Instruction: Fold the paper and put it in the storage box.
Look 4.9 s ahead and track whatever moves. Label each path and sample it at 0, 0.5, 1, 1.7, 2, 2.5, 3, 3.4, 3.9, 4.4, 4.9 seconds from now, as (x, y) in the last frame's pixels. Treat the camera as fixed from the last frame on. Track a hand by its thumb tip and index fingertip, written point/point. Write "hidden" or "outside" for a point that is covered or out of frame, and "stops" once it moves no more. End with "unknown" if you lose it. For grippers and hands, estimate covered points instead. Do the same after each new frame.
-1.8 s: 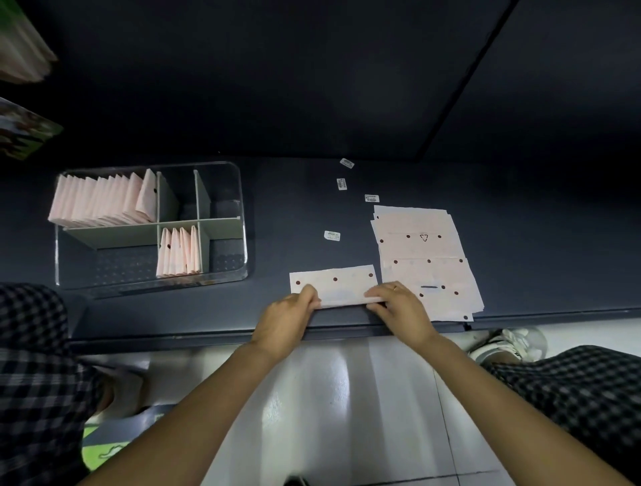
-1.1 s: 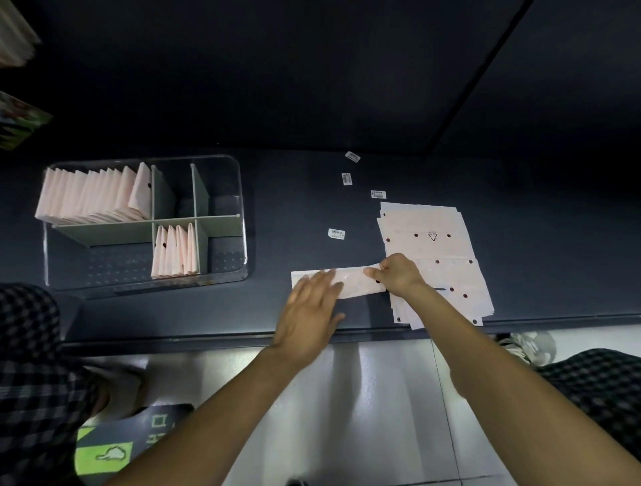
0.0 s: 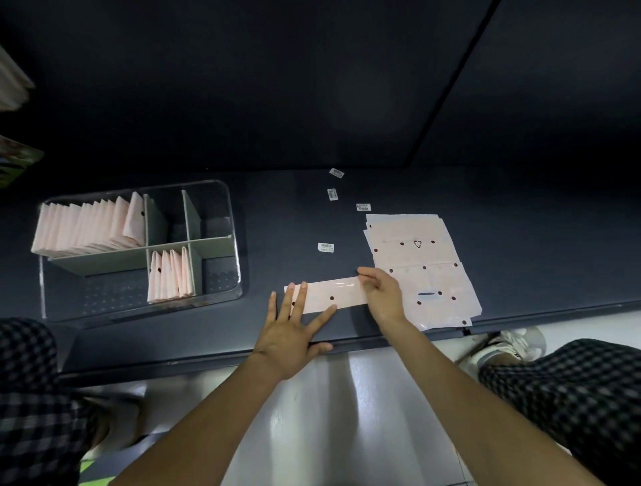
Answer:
pink dotted paper sheet: (330, 295) (323, 306) (324, 311) (316, 309) (313, 303) (312, 300) (310, 306) (310, 304) (299, 326) (295, 325) (218, 269)
left hand: (332, 340)/(334, 300) (331, 357)/(325, 310) (330, 366)/(324, 320) (305, 325)/(314, 319) (300, 319)/(297, 319) (325, 340)/(312, 298) (331, 375)/(320, 315) (330, 376)/(322, 317) (286, 332)/(274, 316) (285, 316)/(276, 321) (196, 277)/(178, 279)
right hand: (363, 281)/(357, 272) (353, 325)/(356, 328) (340, 362)/(331, 315) (332, 333)/(322, 321) (320, 305)/(338, 320) (317, 297)/(325, 309) (311, 284)/(308, 286) (303, 274)/(296, 268) (318, 317)/(327, 320) (298, 321)/(293, 307) (226, 268)/(229, 273)

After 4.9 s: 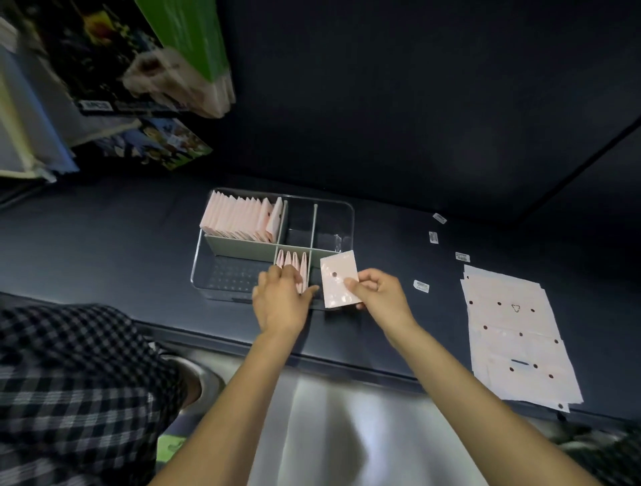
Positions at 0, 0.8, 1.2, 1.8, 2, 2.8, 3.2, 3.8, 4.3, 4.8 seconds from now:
pink dotted paper sheet: (340, 280) (302, 261) (302, 267) hidden hidden hidden hidden hidden hidden hidden
pink dotted paper sheet: (518, 335) (518, 335) (518, 335) (518, 335) (518, 335) (437, 344) (422, 349) (403, 341) stops
left hand: (312, 281)/(296, 278) (293, 276)/(289, 280) (296, 280)/(290, 282) (376, 332)/(370, 324) (383, 370)/(378, 341) (388, 375)/(415, 342) (385, 349)/(376, 362) (400, 379)/(405, 359) (397, 419)/(412, 369) (400, 420)/(413, 369)
right hand: (345, 280)/(350, 285) (294, 261)/(309, 276) (295, 268)/(315, 286) (469, 339)/(486, 325) (491, 370)/(507, 354) (418, 362)/(415, 366) (440, 337)/(428, 359) (441, 344)/(459, 360) (439, 328)/(444, 337) (444, 317)/(449, 328)

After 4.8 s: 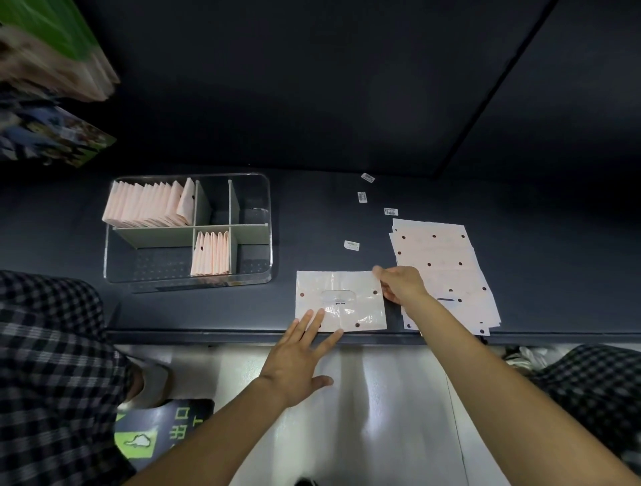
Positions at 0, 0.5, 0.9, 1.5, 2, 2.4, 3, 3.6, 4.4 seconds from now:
pink dotted paper sheet: (340, 301) (337, 301) (338, 301) (339, 298) (339, 297) (341, 297) (340, 297) (332, 314) (327, 298)
left hand: (336, 373)/(344, 324) (337, 366)/(338, 317) (318, 329)/(324, 319) (308, 302)/(305, 305) (303, 291)/(296, 273) (342, 332)/(341, 291) (343, 337)/(343, 294) (330, 367)/(332, 321) (317, 323)/(312, 319)
right hand: (373, 271)/(378, 280) (361, 302)/(355, 291) (385, 347)/(379, 332) (363, 315)/(362, 309) (370, 293)/(388, 299) (369, 294)/(381, 300) (376, 287)/(374, 279) (354, 326)/(360, 334) (336, 309)/(337, 309)

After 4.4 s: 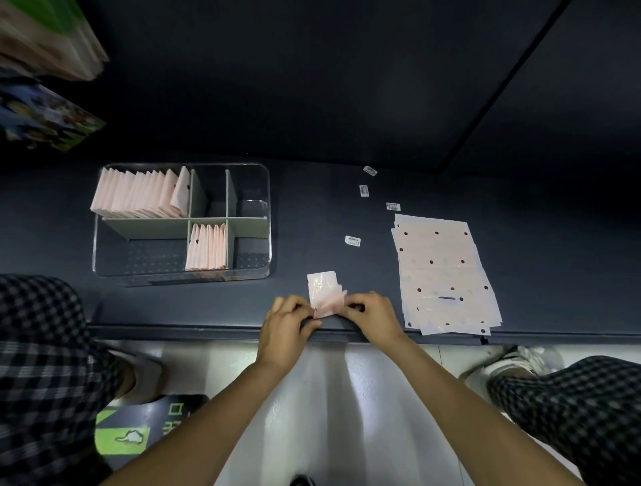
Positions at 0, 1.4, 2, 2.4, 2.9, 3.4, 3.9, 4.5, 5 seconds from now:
pink dotted paper sheet: (327, 295) (326, 298) (327, 333) (314, 318) (258, 255) (241, 243) stops
left hand: (316, 320)/(312, 317) (342, 360)/(341, 307) (314, 335)/(306, 325) (291, 309)/(295, 303) (242, 260)/(240, 260) (219, 256)/(223, 249) (221, 258)/(230, 249) (237, 271)/(234, 254) (282, 289)/(289, 268)
right hand: (336, 307)/(337, 307) (328, 282)/(319, 273) (334, 318)/(343, 307) (320, 313)/(313, 297) (273, 248)/(273, 258) (247, 236)/(253, 240) (237, 256)/(234, 258) (417, 310)/(427, 298) (404, 293)/(402, 295)

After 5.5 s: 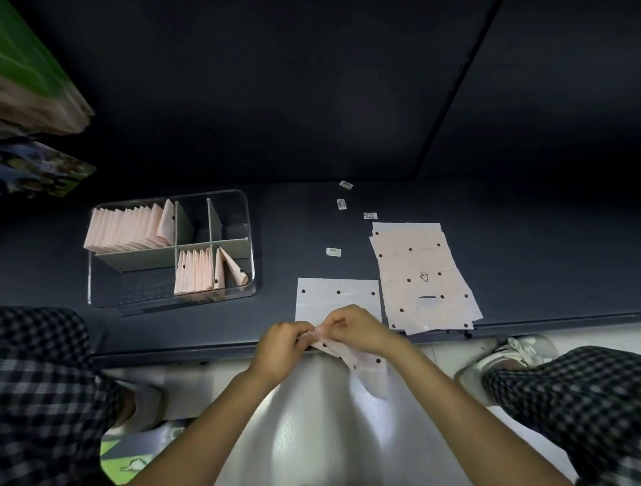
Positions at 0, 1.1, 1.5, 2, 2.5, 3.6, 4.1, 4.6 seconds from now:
pink dotted paper sheet: (343, 326) (331, 307) (330, 307) (331, 307) (328, 303) (330, 301) (327, 301) (327, 305)
left hand: (310, 334)/(313, 340) (326, 372)/(325, 324) (325, 371)/(325, 323) (317, 335)/(321, 316) (302, 324)/(303, 311) (331, 336)/(333, 300) (333, 336)/(333, 301) (329, 341)/(328, 305)
right hand: (316, 330)/(319, 337) (372, 307)/(377, 301) (344, 362)/(348, 332) (363, 346)/(363, 335) (362, 316)/(358, 316) (368, 289)/(376, 293) (352, 311)/(364, 287) (356, 306)/(363, 311)

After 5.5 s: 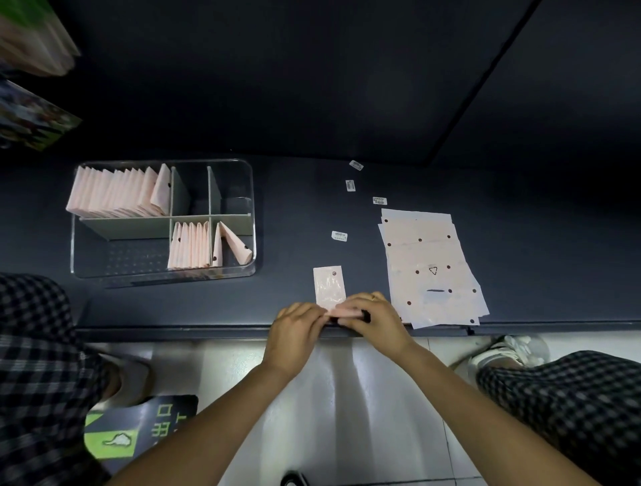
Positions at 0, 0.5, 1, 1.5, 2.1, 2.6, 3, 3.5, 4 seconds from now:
pink dotted paper sheet: (332, 295) (334, 289) (334, 288) (332, 294) (325, 319) (318, 314) (289, 255) (232, 232) (218, 231)
left hand: (324, 317)/(324, 317) (323, 293)/(314, 289) (353, 346)/(336, 292) (350, 358)/(345, 299) (315, 320)/(305, 300) (293, 303)/(302, 297) (243, 242)/(247, 239) (221, 238)/(223, 250) (209, 248)/(216, 243)
right hand: (339, 319)/(338, 303) (344, 296)/(346, 300) (346, 296)/(347, 300) (325, 278)/(320, 267) (333, 301)/(339, 298) (322, 302)/(320, 300) (305, 254)/(302, 258) (246, 230)/(250, 236) (236, 249)/(233, 257)

